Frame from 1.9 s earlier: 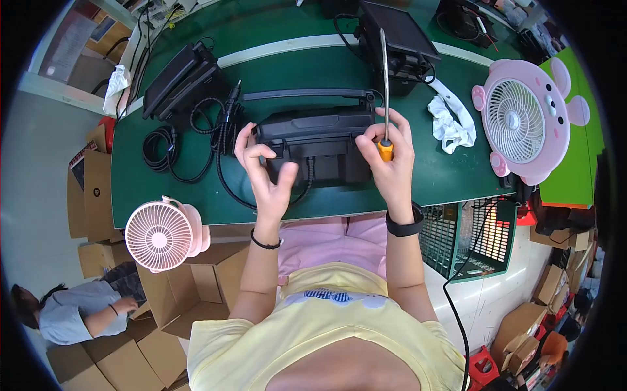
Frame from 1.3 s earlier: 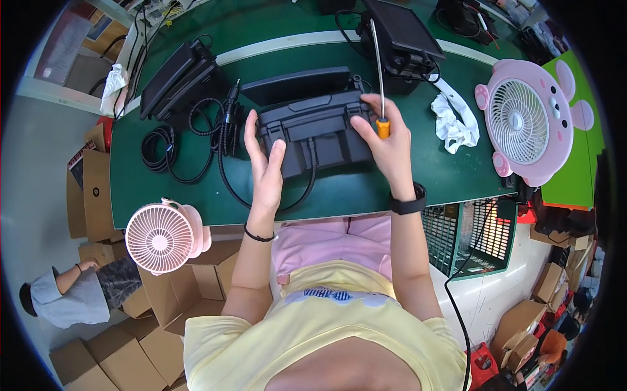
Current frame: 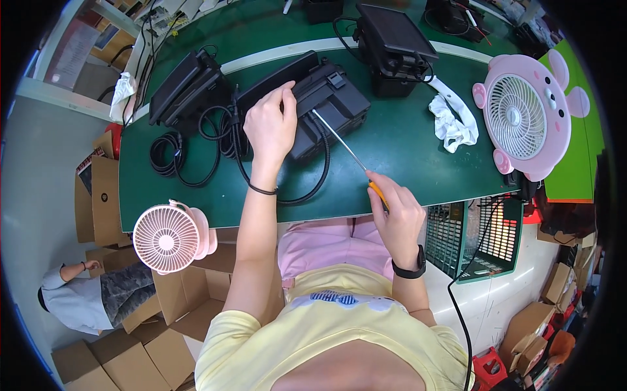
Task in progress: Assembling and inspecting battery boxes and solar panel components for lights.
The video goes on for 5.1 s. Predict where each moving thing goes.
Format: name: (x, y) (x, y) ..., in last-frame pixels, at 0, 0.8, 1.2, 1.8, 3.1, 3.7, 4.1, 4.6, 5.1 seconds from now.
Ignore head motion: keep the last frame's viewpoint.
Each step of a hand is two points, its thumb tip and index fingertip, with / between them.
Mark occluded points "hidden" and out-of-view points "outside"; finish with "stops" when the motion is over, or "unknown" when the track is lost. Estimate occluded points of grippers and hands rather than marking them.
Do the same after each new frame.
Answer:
orange-handled screwdriver: (362, 166) (361, 169) (348, 170) (339, 183) (435, 153) (435, 141) (412, 144) (408, 148) (394, 147)
black battery box with solar panel: (312, 106) (312, 104) (311, 106) (308, 107) (339, 169) (319, 130) (246, 84) (202, 81) (205, 87)
left hand: (285, 89)/(291, 86) (283, 87)/(292, 87) (281, 88)/(291, 89) (278, 99)/(283, 93) (323, 207)/(249, 173) (322, 164)/(274, 138) (256, 99)/(211, 110) (214, 88)/(174, 117) (311, 20)/(304, 5)
right hand: (375, 190)/(374, 174) (369, 190)/(369, 169) (363, 202)/(359, 178) (351, 212)/(348, 187) (402, 166)/(421, 151) (409, 147)/(419, 142) (395, 157)/(402, 147) (391, 160)/(397, 151) (385, 162)/(390, 153)

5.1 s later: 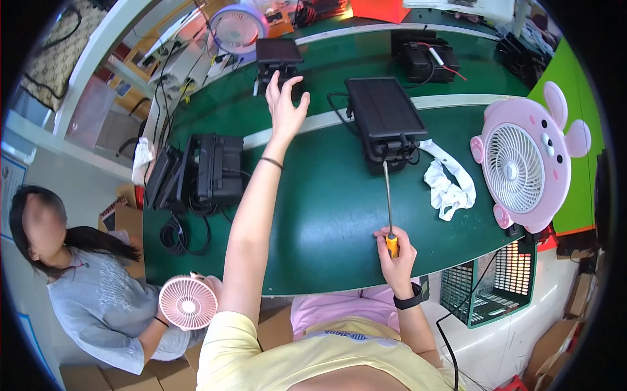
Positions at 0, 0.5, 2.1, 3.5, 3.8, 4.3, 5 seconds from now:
orange-handled screwdriver: (390, 222) (392, 219) (413, 237) (407, 232) (410, 228) (415, 243) (421, 206)
black battery box with solar panel: (279, 65) (282, 105) (333, 242) (334, 236) (331, 238) (334, 241) (322, 251)
coiled black cable: hidden hidden (326, 258) (243, 262) stops
white battery with red wires: (257, 87) (257, 87) (257, 87) (315, 275) (311, 258) (313, 265) (314, 275)
left hand: (306, 96)/(298, 81) (296, 134)/(295, 135) (317, 270)/(306, 248) (297, 265)/(306, 259) (291, 256)/(299, 243) (317, 261)/(315, 251) (335, 283)/(367, 258)
right hand: (381, 237)/(386, 229) (383, 235)/(387, 226) (388, 255)/(403, 238) (387, 252)/(398, 233) (385, 246)/(398, 230) (387, 258)/(402, 246) (391, 224)/(407, 208)

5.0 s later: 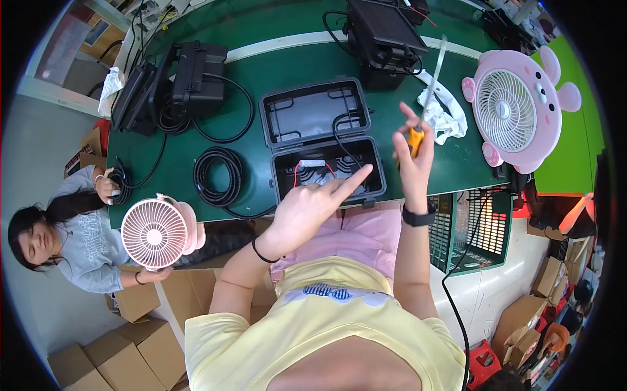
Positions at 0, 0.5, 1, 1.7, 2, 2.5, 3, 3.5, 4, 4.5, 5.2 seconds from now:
orange-handled screwdriver: (421, 119) (412, 98) (406, 134) (388, 129) (389, 130) (383, 132) (393, 102) (393, 100) (383, 97) (360, 174) (348, 184)
black battery box with solar panel: (321, 147) (323, 151) (322, 143) (316, 131) (317, 130) (315, 125) (312, 124) (312, 120) (313, 114) (302, 118) (303, 115)
left hand: (325, 200)/(366, 165) (328, 211)/(362, 188) (323, 193)/(318, 170) (299, 162)/(270, 147) (300, 157)/(278, 134) (297, 140)/(274, 122) (295, 139)/(275, 126) (279, 120)/(271, 111) (280, 120)/(255, 96) (272, 116)/(263, 95) (272, 117)/(279, 107)
right hand: (390, 134)/(406, 121) (376, 115)/(395, 103) (384, 140)/(395, 138) (374, 138)/(383, 132) (374, 139)/(382, 134) (362, 145)/(370, 139) (360, 117)/(369, 110) (355, 116)/(373, 111) (353, 113)/(373, 111) (376, 195)/(377, 180) (360, 208)/(356, 194)

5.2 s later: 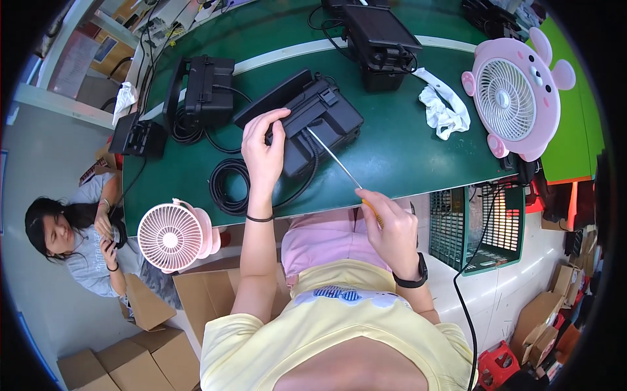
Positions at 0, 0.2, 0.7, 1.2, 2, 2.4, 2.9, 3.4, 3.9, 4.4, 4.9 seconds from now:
orange-handled screwdriver: (356, 183) (355, 182) (346, 189) (342, 194) (401, 150) (409, 121) (414, 122) (408, 132) (403, 135) (400, 133) (397, 135)
black battery box with solar panel: (309, 119) (309, 118) (308, 119) (308, 120) (315, 121) (328, 147) (317, 128) (262, 65) (202, 86) (200, 93) (200, 93)
black battery box with solar panel: (348, 6) (348, 6) (348, 6) (348, 6) (348, 6) (348, 6) (348, 6) (348, 6) (348, 6) (348, 6) outside
left hand: (279, 122)/(286, 113) (279, 122)/(285, 114) (278, 122)/(284, 114) (278, 121)/(279, 106) (325, 119)/(307, 90) (332, 169)/(333, 143) (339, 147)/(349, 127) (279, 67)/(269, 48) (217, 77)/(204, 61) (309, 46)/(293, 21) (300, 39)/(301, 48)
right hand: (369, 206)/(363, 192) (368, 206)/(361, 190) (360, 216)/(354, 197) (358, 225)/(346, 200) (392, 171)/(394, 150) (382, 132)/(394, 128) (392, 129)/(395, 131) (390, 141)/(391, 141) (384, 145)/(385, 143) (382, 145)/(383, 144) (379, 146)/(379, 145)

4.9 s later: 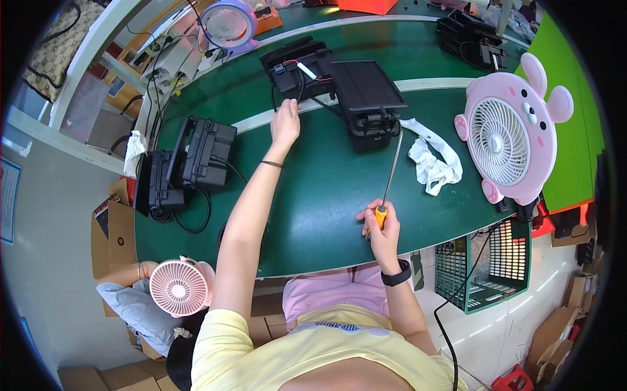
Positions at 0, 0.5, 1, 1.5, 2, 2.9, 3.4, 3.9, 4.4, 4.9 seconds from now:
orange-handled screwdriver: (385, 195) (388, 195) (391, 193) (395, 195) (400, 205) (402, 214) stops
black battery box with solar panel: (299, 71) (277, 117) (265, 155) (253, 180) (304, 218) (312, 221) stops
coiled black cable: hidden hidden hidden (280, 152) (319, 224) (272, 220) (239, 181) stops
white battery with red wires: (307, 70) (284, 121) (287, 160) (294, 187) (310, 286) (310, 286) (310, 286) (312, 278) (314, 269) (328, 250)
left hand: (292, 97)/(294, 105) (271, 150)/(282, 157) (293, 196)/(291, 200) (302, 191)/(276, 171) (315, 261)/(314, 256) (253, 230)/(229, 218) (297, 275)/(308, 270) (328, 276)/(332, 274) (307, 271)/(303, 268) (329, 248)/(320, 218)
right hand: (367, 209)/(368, 207) (369, 208)/(369, 205) (371, 208)/(372, 204) (375, 207)/(376, 203) (375, 219)/(385, 213) (374, 237)/(387, 221) stops

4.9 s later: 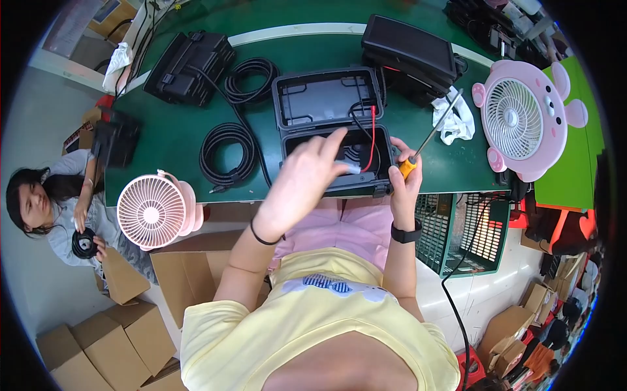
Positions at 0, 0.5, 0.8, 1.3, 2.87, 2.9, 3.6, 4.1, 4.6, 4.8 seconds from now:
orange-handled screwdriver: (419, 151) (387, 77) (380, 69) (374, 103) (402, 122) (394, 118) (399, 122) (388, 112) (331, 136) (326, 142)
black battery box with solar panel: (331, 133) (327, 141) (316, 144) (303, 117) (305, 122) (304, 122) (303, 124) (303, 118) (300, 109) (300, 108)
white battery with red wires: (348, 168) (345, 184) hidden hidden hidden hidden hidden hidden hidden hidden
left hand: (343, 170)/(340, 133) (331, 199)/(334, 187) (327, 198)/(331, 190) (319, 146)/(303, 118) (286, 141)/(261, 127) (285, 141)/(260, 127) (288, 147)/(265, 137) (286, 137)/(262, 127) (282, 127)/(267, 123) (276, 133)/(268, 125)
right hand: (388, 166)/(401, 155) (375, 100)/(387, 86) (359, 92)/(375, 86) (357, 116)/(370, 117) (365, 127)/(381, 136) (362, 127)/(380, 135) (356, 126)/(375, 133) (350, 128)/(373, 132) (340, 139)/(353, 137) (341, 145)/(347, 140)

